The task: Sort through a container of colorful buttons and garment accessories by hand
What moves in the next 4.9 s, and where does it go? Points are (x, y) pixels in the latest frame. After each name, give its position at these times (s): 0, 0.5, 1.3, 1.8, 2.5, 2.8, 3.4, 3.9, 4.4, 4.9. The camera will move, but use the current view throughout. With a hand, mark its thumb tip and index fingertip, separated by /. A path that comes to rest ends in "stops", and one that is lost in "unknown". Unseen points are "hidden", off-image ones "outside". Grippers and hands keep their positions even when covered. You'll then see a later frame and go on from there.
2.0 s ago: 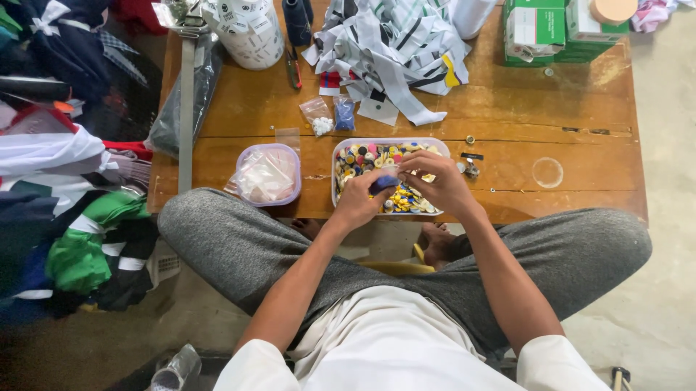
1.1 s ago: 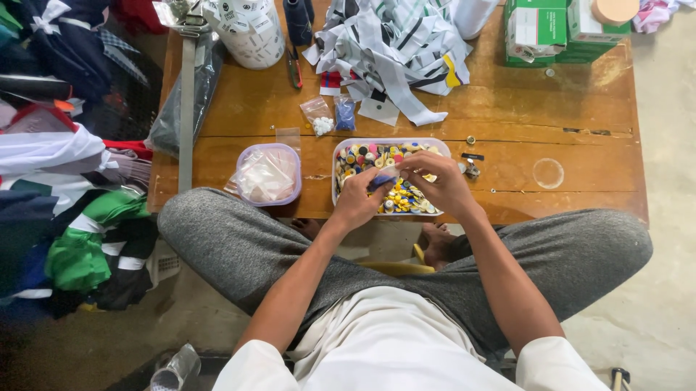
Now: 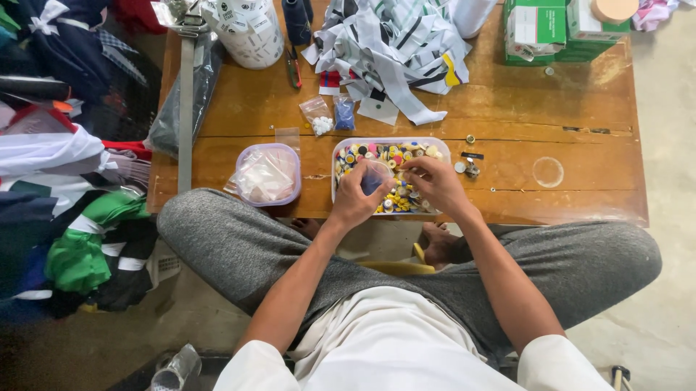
right hand: (406, 177)/(402, 166) (410, 170)/(409, 160) (411, 164)/(406, 154) (416, 160)/(407, 145) (419, 167)/(407, 148) (408, 166)/(396, 159) (379, 203)/(379, 172) (386, 203)/(388, 186) (399, 164)/(390, 150) (412, 173)/(399, 148)

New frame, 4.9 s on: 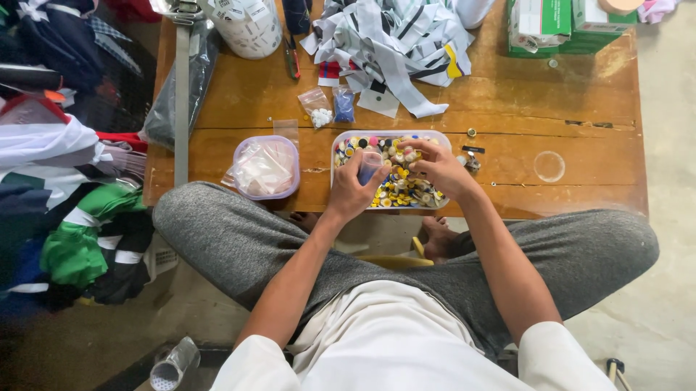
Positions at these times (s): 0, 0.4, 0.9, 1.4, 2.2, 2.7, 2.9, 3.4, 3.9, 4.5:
small clear zip bag of blue buttons: (370, 167) (370, 168) (371, 167) (370, 168) (378, 173) (375, 171) (374, 172) (377, 172) (377, 172) (382, 177)
left hand: (391, 168)/(378, 166) (391, 168)/(378, 166) (391, 168)/(379, 165) (391, 168)/(379, 167) (394, 175)/(384, 173) (393, 173)/(384, 169) (392, 174)/(383, 169) (394, 176)/(385, 172) (395, 176)/(386, 171) (399, 186)/(389, 170)
right hand: (414, 166)/(401, 141) (403, 173)/(396, 146) (406, 164)/(402, 154) (420, 144)/(407, 141) (397, 153)/(389, 148) (392, 184)/(396, 171) (402, 174)/(394, 164) (426, 148)/(412, 142) (404, 159)/(403, 149) (393, 169)/(390, 161)

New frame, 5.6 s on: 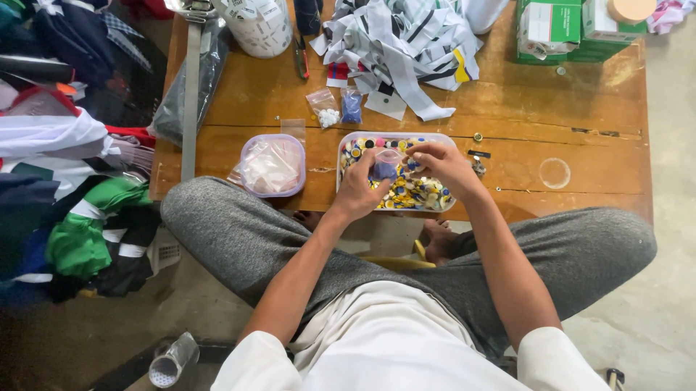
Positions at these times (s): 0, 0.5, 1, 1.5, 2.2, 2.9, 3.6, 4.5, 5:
left hand: (387, 183)/(389, 155) (387, 170)/(385, 147) (388, 168)/(384, 156) (404, 180)/(393, 163) (408, 185)/(397, 173) (402, 178)/(393, 172) stops
right hand: (415, 155)/(408, 149) (415, 162)/(410, 145) (411, 164)/(409, 149) (410, 156)/(409, 151) (408, 164)/(405, 158) (403, 178)/(399, 160) (424, 171)/(406, 147) (417, 166)/(406, 152) (413, 164)/(407, 153)

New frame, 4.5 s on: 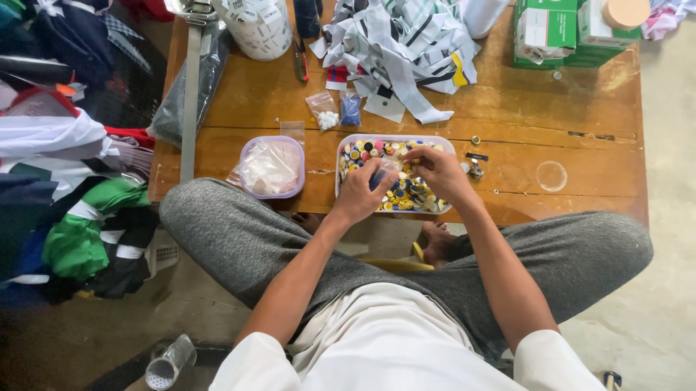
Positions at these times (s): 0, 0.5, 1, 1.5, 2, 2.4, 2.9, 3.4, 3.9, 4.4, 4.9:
small clear zip bag of blue buttons: (383, 173) (383, 173) (384, 173) (386, 177) (391, 182) (388, 175) (385, 166) (389, 169) (379, 159) (380, 164) (379, 167)
left hand: (398, 176)/(388, 175) (399, 176)/(389, 175) (400, 176)/(390, 175) (401, 179)/(393, 173) (408, 190)/(398, 177) (394, 192)/(402, 161) (392, 181)/(385, 163) (399, 181)/(391, 168) (385, 167)/(381, 156) (388, 165)/(386, 159) (392, 172)/(387, 160)
right hand: (416, 168)/(406, 154) (412, 166)/(407, 156) (410, 170)/(407, 156) (410, 170)/(408, 162) (404, 171)/(403, 160) (421, 152)/(418, 146) (414, 175)/(410, 161) (401, 184)/(398, 167) (424, 169)/(415, 154) (422, 158)/(415, 145) (409, 171)/(404, 161)

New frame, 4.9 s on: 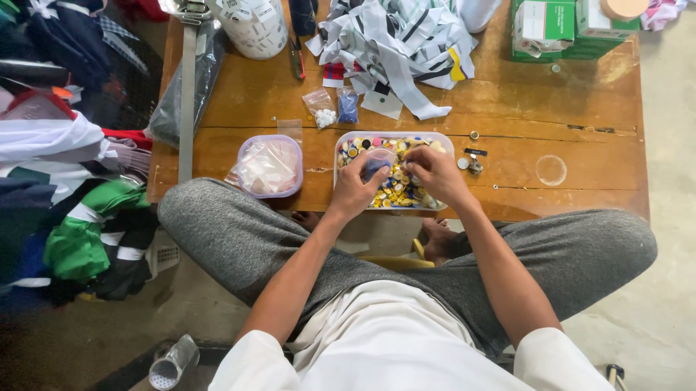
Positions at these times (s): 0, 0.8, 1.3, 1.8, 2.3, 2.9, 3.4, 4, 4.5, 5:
small clear zip bag of blue buttons: (376, 164) (386, 175) (387, 175) (386, 173) (377, 160) (375, 167) (382, 175) (386, 174) (387, 173) (384, 168)
left hand: (389, 169)/(384, 158) (401, 181)/(389, 171) (401, 180)/(391, 169) (403, 179)/(391, 164) (388, 171)/(379, 158) (398, 168)/(385, 164) (399, 178)/(390, 171) (404, 188)/(396, 169) (405, 190)/(395, 173) (398, 180)/(391, 171)
right hand: (406, 168)/(402, 158) (409, 162)/(406, 150) (414, 156)/(414, 145) (407, 159)/(402, 150) (423, 175)/(416, 169) (414, 178)/(413, 174) (397, 164)/(398, 154) (396, 169)/(392, 162) stops

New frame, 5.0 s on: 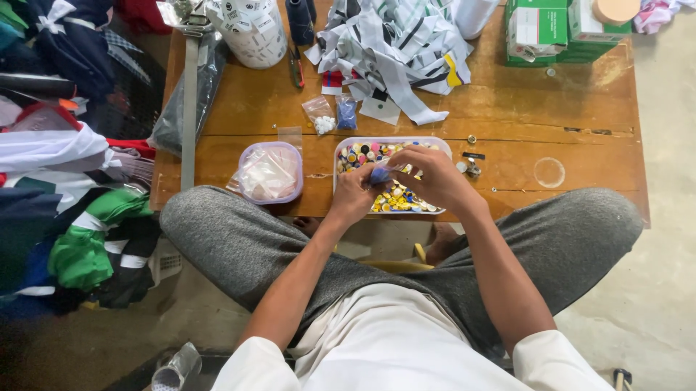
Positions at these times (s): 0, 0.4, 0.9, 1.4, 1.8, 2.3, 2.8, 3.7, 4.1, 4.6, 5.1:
small clear zip bag of blue buttons: (382, 173) (383, 174) (367, 167) (364, 159) (366, 162) (364, 168) (371, 172) (379, 172) (370, 161) (370, 163) (364, 164)
left hand: (396, 184)/(389, 175) (397, 186)/(389, 176) (379, 169)/(370, 169) (376, 164)/(367, 159) (378, 164)/(370, 153) (377, 164)/(369, 159) (389, 166)/(382, 164) (393, 182)/(385, 159) (383, 169)/(370, 167) (383, 170)/(374, 164) (378, 165)/(373, 159)
right hand: (394, 176)/(386, 167) (397, 172)/(384, 164) (404, 177)/(397, 169) (391, 175)/(388, 167) (392, 180)/(391, 171) (393, 185)/(399, 182) (404, 167)/(402, 159) (401, 159)/(399, 151) (371, 187)/(367, 166) (390, 179)/(384, 171) (412, 162)/(400, 152)

